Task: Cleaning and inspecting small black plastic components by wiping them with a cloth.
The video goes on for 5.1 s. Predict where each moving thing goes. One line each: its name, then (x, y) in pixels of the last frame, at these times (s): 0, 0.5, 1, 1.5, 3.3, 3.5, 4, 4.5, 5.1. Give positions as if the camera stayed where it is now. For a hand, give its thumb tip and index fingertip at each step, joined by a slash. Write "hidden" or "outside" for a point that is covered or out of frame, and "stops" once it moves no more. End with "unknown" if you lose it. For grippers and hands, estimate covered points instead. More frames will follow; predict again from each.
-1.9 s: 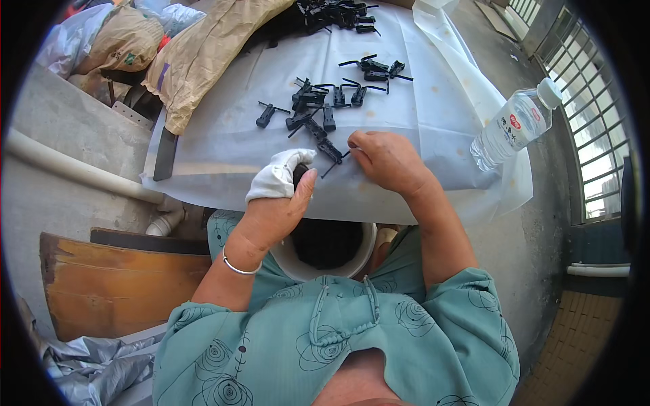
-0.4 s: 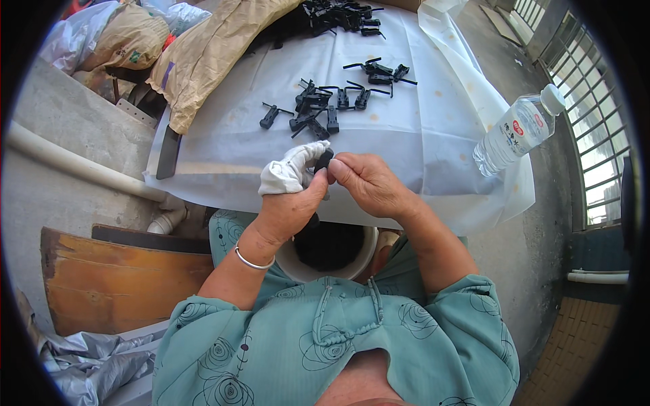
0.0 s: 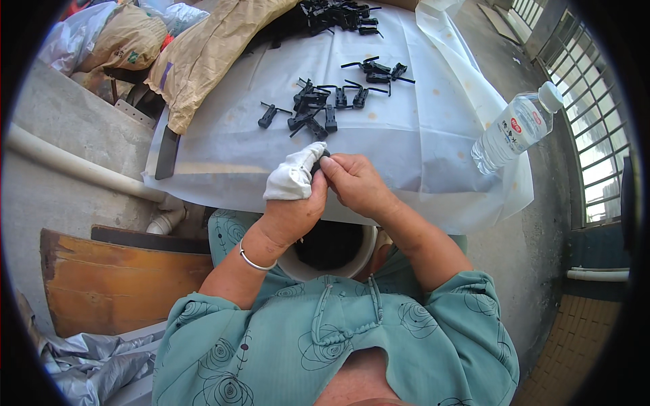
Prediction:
black plastic component: (320, 162) (306, 163) (316, 171) (309, 168) hidden hidden hidden hidden hidden
black plastic component: (316, 129) (316, 129) (316, 129) (316, 129) (308, 158) (306, 160) (292, 154) (292, 159) (294, 160)
left hand: (321, 172)/(321, 152) (306, 166)/(309, 141) (320, 189)/(330, 159) (312, 178)/(320, 159) (310, 170)/(310, 149) (309, 168)/(307, 149) (298, 160)/(296, 141) (292, 161)/(299, 140) (298, 169)/(302, 151)
right hand: (321, 160)/(319, 181) (337, 172)/(335, 163) (316, 176)/(331, 175) (320, 173)/(326, 180) (313, 156)/(324, 162) (312, 162)/(318, 173) (316, 159)/(319, 164) (322, 169)/(322, 162) (299, 166)/(307, 176)

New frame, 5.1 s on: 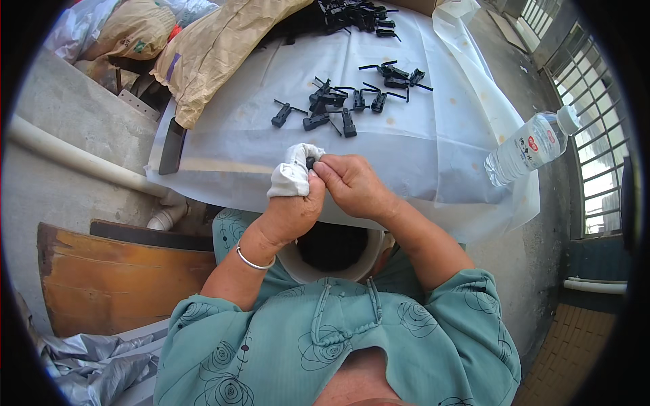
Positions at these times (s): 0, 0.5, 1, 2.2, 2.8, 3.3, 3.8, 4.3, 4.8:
black plastic component: (348, 125) (343, 131) (325, 174) (317, 171) (299, 157) (310, 166) (313, 175) hidden hidden
black plastic component: (315, 122) (315, 122) (315, 122) (315, 122) (315, 122) (315, 122) (315, 122) (323, 147) (333, 167)
left hand: (314, 172)/(318, 154) (312, 186)/(318, 172) (314, 157)/(327, 154) (321, 176)/(322, 153) (303, 159)/(304, 139) (315, 172)/(321, 151) (318, 185)/(318, 167) (320, 166)/(307, 137) (332, 177)/(331, 153)
right hand: (315, 170)/(321, 180) (341, 138)/(353, 129) (344, 172)/(332, 154) (323, 165)/(326, 181) (333, 176)/(335, 169) (332, 164)/(338, 168) (315, 180)/(321, 194) (343, 160)/(355, 167) (334, 159)/(344, 165)

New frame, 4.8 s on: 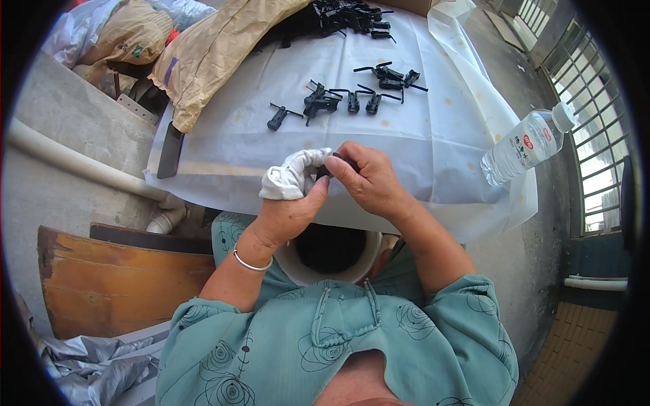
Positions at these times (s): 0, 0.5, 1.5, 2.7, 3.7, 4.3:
black plastic component: (327, 168) (315, 167) (300, 164) (313, 172) hidden hidden
black plastic component: (277, 119) (277, 119) (277, 119) (277, 119) (321, 149) (320, 144)
left hand: (327, 179)/(326, 154) (318, 177)/(318, 153) (308, 165)/(305, 144) (315, 182)/(320, 165) (321, 159)/(318, 144) (312, 158)/(308, 148)
right hand: (328, 161)/(339, 167) (322, 169)/(325, 182) (328, 187)/(328, 181) (320, 176)/(324, 188) (340, 157)/(347, 158) (349, 157)/(358, 152)

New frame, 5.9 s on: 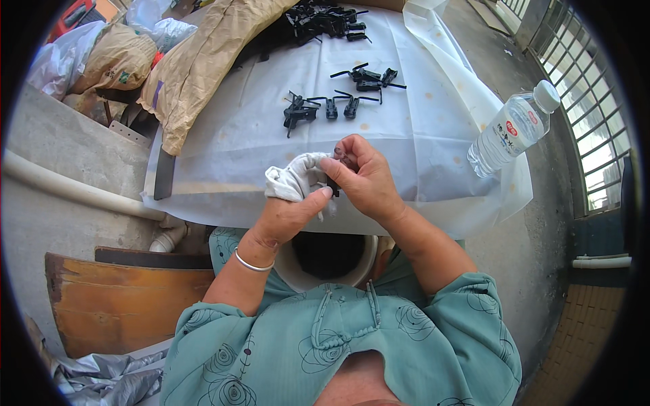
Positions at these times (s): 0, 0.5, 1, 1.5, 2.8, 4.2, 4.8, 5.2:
black plastic component: (335, 178) (315, 170) (293, 160) (305, 171) hidden hidden hidden hidden
black plastic component: (295, 115) (295, 115) (295, 115) (295, 115) (303, 112) (254, 185) (241, 228) (280, 243)
black plastic component: (307, 114) (307, 114) (307, 114) (307, 114) (314, 119) (308, 208) hidden hidden
left hand: (327, 181)/(332, 162) (319, 177)/(318, 155) (303, 167)/(303, 145) (313, 181)/(320, 165) (302, 113)/(302, 98) (249, 168)/(264, 168) (263, 223)/(263, 199) (285, 245)/(283, 220)
right hand: (322, 163)/(335, 156) (320, 168)/(329, 181) (328, 180)/(327, 172) (320, 175)/(326, 177) (321, 146)/(325, 133) (326, 218)/(334, 205) (269, 248)/(273, 242) (282, 232)/(291, 225)

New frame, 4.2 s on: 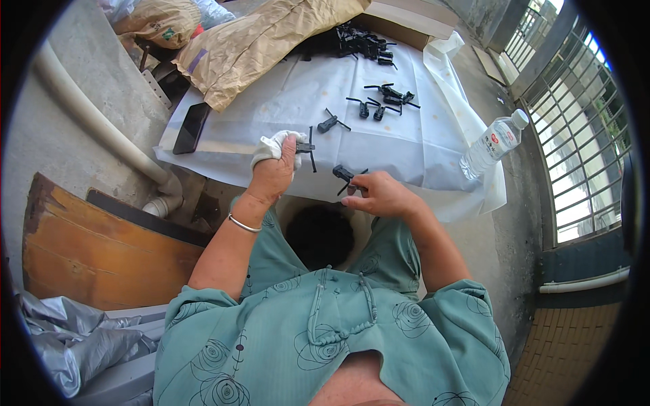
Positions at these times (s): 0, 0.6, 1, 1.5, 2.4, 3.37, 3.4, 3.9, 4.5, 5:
black plastic component: (302, 148) (302, 168) (330, 189) (317, 199) (302, 198) hidden hidden hidden hidden hidden
black plastic component: (344, 175) hidden hidden hidden hidden hidden hidden hidden hidden (321, 212)
left hand: (295, 136)/(303, 141) (313, 175)/(312, 158) (325, 199)/(325, 179) (319, 205)/(319, 185) (308, 201)/(310, 179) (304, 236)/(308, 223) (300, 232)/(304, 220) (301, 224)/(302, 220) (207, 130)/(195, 131) (205, 124)/(187, 117)
right hand: (349, 192)/(355, 185) (311, 199)/(315, 194) (322, 189)/(332, 183) (323, 200)/(327, 212) (326, 220)/(327, 213) (325, 234)/(331, 236) (329, 236)/(334, 237) (321, 244)/(321, 241) (329, 251)/(331, 244) (330, 232)/(334, 223)

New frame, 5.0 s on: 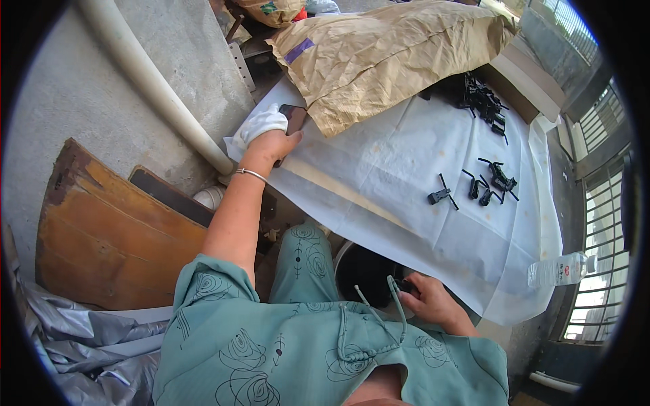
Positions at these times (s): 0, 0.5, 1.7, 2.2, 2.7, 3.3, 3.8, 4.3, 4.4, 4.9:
black smartphone: (290, 124) (283, 135) stops
black plastic component: (405, 286) (420, 267) (424, 282) (429, 247) (425, 254) (432, 257) (417, 263) hidden hidden hidden
black plastic component: (439, 196) (439, 196) (439, 196) (439, 196) (439, 196) (439, 196) (439, 196) (438, 205) (438, 212) (460, 248)
left hand: (299, 131)/(279, 115) (409, 274)/(411, 261) (419, 286)/(436, 268) (434, 256)/(440, 234) (429, 266)/(440, 250) (431, 269)/(440, 253) (422, 271)/(428, 250) (430, 221)/(427, 199) (432, 224)/(429, 202) (442, 257)/(450, 243)
right hand: (399, 298)/(405, 288) (405, 277)/(413, 271) (426, 279)/(415, 289) (437, 273)/(438, 267) (440, 260)/(437, 267) (435, 261)/(431, 277) (441, 246)/(441, 255) (445, 221)/(448, 228) (435, 235)/(438, 243) (444, 237)/(451, 235)

